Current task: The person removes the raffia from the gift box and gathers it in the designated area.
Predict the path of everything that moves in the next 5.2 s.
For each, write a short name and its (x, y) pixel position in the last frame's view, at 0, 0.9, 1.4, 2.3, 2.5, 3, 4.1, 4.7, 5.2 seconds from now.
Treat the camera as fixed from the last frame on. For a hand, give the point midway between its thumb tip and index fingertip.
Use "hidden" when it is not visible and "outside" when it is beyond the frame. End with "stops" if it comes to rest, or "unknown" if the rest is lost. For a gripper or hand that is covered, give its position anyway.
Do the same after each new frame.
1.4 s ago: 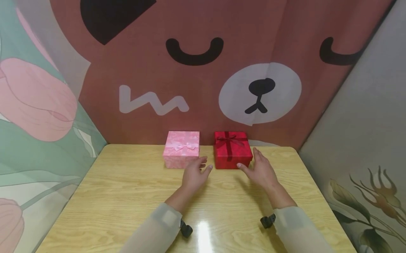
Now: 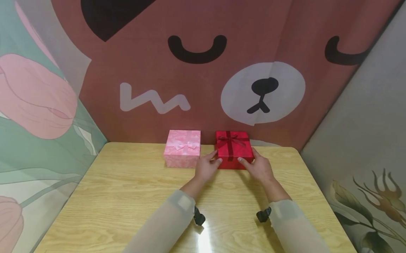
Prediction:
red gift box lid with ribbon bow: (233, 145) (232, 150) (230, 155) (224, 167) (222, 170) (219, 175) (210, 177) (211, 170) (210, 166)
red gift box base: (233, 156) (232, 161) (229, 166) (223, 177) (222, 181) (219, 185) (210, 187) (210, 187) (211, 184)
left hand: (221, 154) (219, 161) (215, 166) (208, 178) (206, 181) (202, 189) (193, 190) (193, 184) (190, 180)
right hand: (247, 153) (246, 159) (245, 164) (240, 178) (239, 181) (236, 187) (228, 187) (229, 183) (229, 180)

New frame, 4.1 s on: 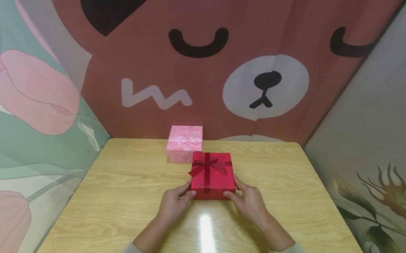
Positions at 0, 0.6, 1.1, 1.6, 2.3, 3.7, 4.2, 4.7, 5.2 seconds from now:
red gift box lid with ribbon bow: (213, 172) (213, 166) (212, 161) (210, 159) (195, 160) (160, 178) (154, 182) (149, 185) (147, 184)
left hand: (195, 186) (195, 180) (192, 176) (189, 175) (173, 171) (135, 181) (130, 192) stops
right hand: (230, 183) (232, 179) (232, 176) (231, 174) (220, 178) (183, 195) (176, 196) (169, 197) (165, 193)

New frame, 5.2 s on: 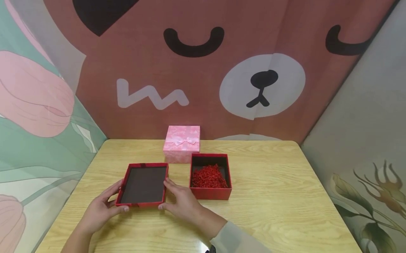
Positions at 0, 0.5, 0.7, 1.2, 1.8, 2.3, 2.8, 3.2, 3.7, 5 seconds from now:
red gift box lid with ribbon bow: (144, 185) (143, 184) (141, 184) (141, 181) (142, 175) (143, 171) stops
left hand: (128, 194) (128, 192) (127, 191) (126, 188) (127, 183) (128, 180) (125, 180) (124, 177) (133, 175) (176, 176)
right hand: (162, 194) (159, 191) (158, 190) (158, 189) (160, 183) (161, 179) (162, 181) (162, 179) (167, 176) (200, 166)

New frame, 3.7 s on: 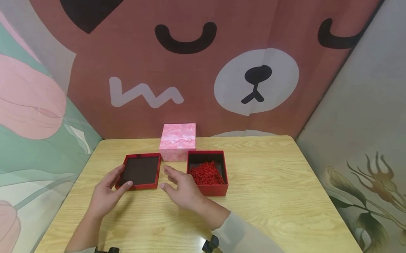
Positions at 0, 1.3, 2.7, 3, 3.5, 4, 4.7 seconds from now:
bunch of red raffia: (206, 174) (206, 174) (195, 173) (195, 173) (194, 176) (197, 175) (202, 171)
left hand: (129, 175) (172, 175) (193, 176) stops
right hand: (163, 175) (196, 163) (194, 170) (190, 174) (193, 183) (194, 179) (199, 167)

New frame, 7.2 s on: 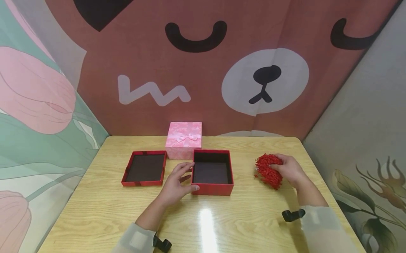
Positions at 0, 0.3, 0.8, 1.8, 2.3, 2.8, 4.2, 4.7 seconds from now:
right hand: (272, 160) (274, 163) (273, 164) (271, 158) (257, 160) (242, 166) (232, 174) (237, 172)

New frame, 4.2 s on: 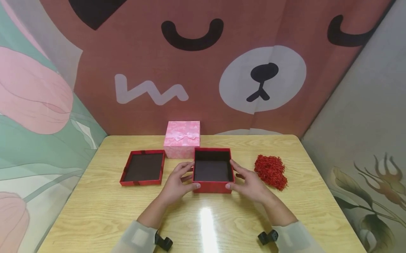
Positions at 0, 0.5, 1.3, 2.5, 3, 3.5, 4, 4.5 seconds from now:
red gift box base: (213, 170) (218, 168) (224, 166) (228, 153) (229, 146) (230, 141) stops
left hand: (199, 173) (204, 171) (211, 168) (216, 154) (217, 147) (219, 142) (219, 139) (220, 137)
right hand: (230, 173) (235, 170) (241, 168) (244, 154) (245, 147) (246, 141) stops

